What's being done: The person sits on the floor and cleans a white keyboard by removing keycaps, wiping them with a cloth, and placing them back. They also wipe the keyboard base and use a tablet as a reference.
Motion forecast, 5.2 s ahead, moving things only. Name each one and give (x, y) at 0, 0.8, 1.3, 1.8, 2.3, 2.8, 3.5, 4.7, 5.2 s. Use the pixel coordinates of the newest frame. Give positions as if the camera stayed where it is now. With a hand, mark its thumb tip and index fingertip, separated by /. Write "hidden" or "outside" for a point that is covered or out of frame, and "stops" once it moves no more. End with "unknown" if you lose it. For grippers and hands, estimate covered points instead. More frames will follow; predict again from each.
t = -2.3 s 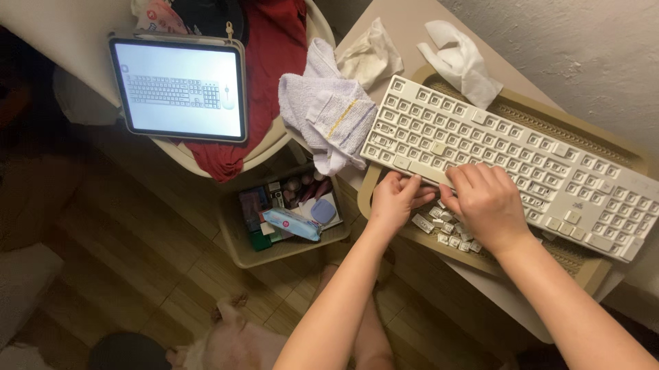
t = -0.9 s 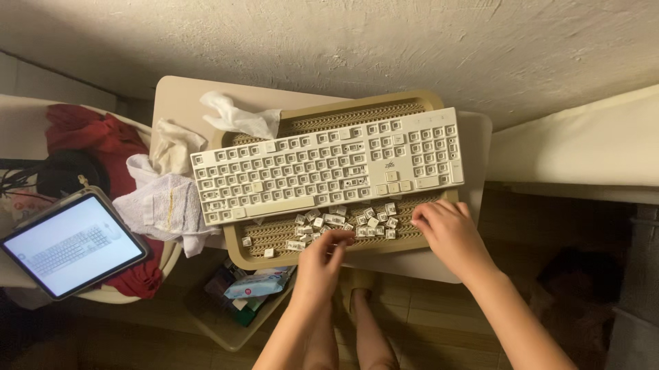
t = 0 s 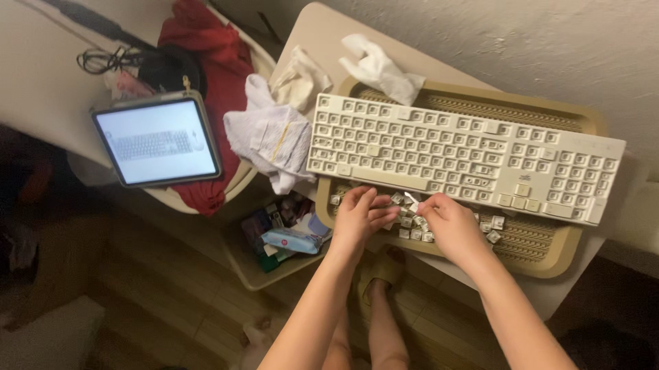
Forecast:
white spacebar keycap: (389, 179) (389, 179) (389, 179) (389, 179) (389, 179) (394, 178) (394, 174) (380, 167) (363, 158)
wide white keycap: (412, 199) (412, 195) (411, 196) (409, 193) (408, 190) (402, 188) (426, 207) (429, 213) (429, 213)
left hand: (370, 191)/(372, 190) (382, 182)/(381, 169) (384, 183)/(384, 171) (382, 183)/(384, 171) (378, 182)/(382, 170) (375, 183)/(380, 171) (374, 177)/(375, 168) (359, 173)/(363, 179) (341, 165)/(349, 172)
right hand: (423, 207)/(423, 211) (416, 200)/(411, 205) (414, 200)/(411, 208) (410, 195)/(414, 198) (412, 196)/(406, 207) (407, 193)/(405, 204) (426, 211)/(429, 215) (445, 187)/(438, 179) (411, 182)/(417, 172)

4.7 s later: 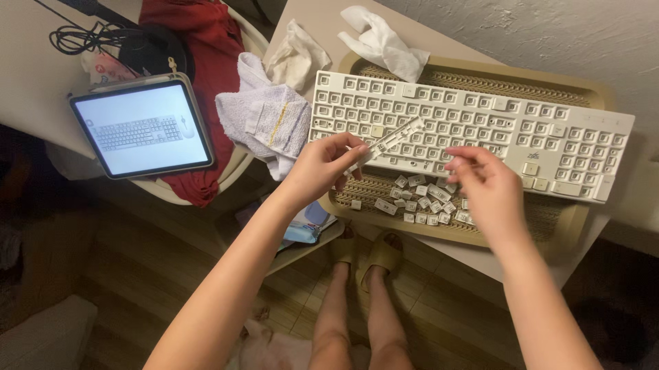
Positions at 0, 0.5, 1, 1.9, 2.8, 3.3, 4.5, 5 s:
white spacebar keycap: (387, 143) (368, 135) (370, 134) (364, 135) (355, 123) (388, 118) (402, 158) (401, 169)
left hand: (364, 150)/(367, 158) (344, 143)/(352, 151) (347, 143)/(356, 148) (341, 148)/(352, 150) (331, 141)/(340, 136) (361, 132)/(364, 124) (362, 159)/(365, 142) (360, 171)/(356, 166)
right hand: (454, 164)/(446, 157) (417, 161)/(423, 150) (421, 164)/(425, 148) (435, 162)/(429, 160) (438, 145)/(443, 143) (442, 157)/(447, 151) (446, 172)/(439, 160) (440, 177)/(445, 173)

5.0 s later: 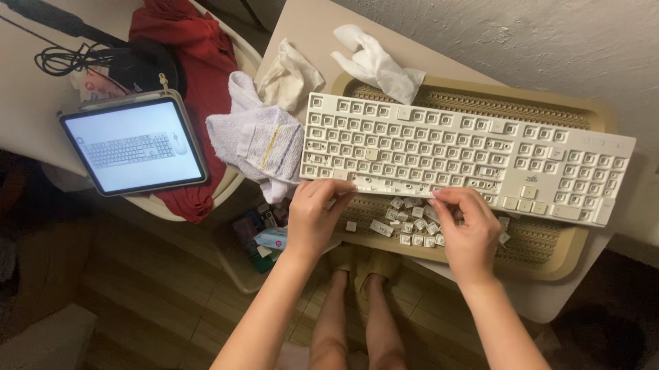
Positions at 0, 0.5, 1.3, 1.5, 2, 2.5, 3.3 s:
white spacebar keycap: (393, 192) (392, 192) (393, 191) (395, 192) (395, 173) (394, 162) (391, 166)
left hand: (352, 194)/(348, 190) (352, 191)/(349, 184) (353, 189)/(351, 180) (355, 192)/(355, 178) (356, 170)/(357, 159) (354, 161)/(356, 149) (351, 163)/(353, 154)
right hand: (433, 200)/(439, 196) (433, 200)/(438, 195) (434, 198)/(436, 194) (435, 198)/(435, 195) (436, 188)/(433, 181) (437, 170)/(433, 162) (433, 170)/(430, 167)

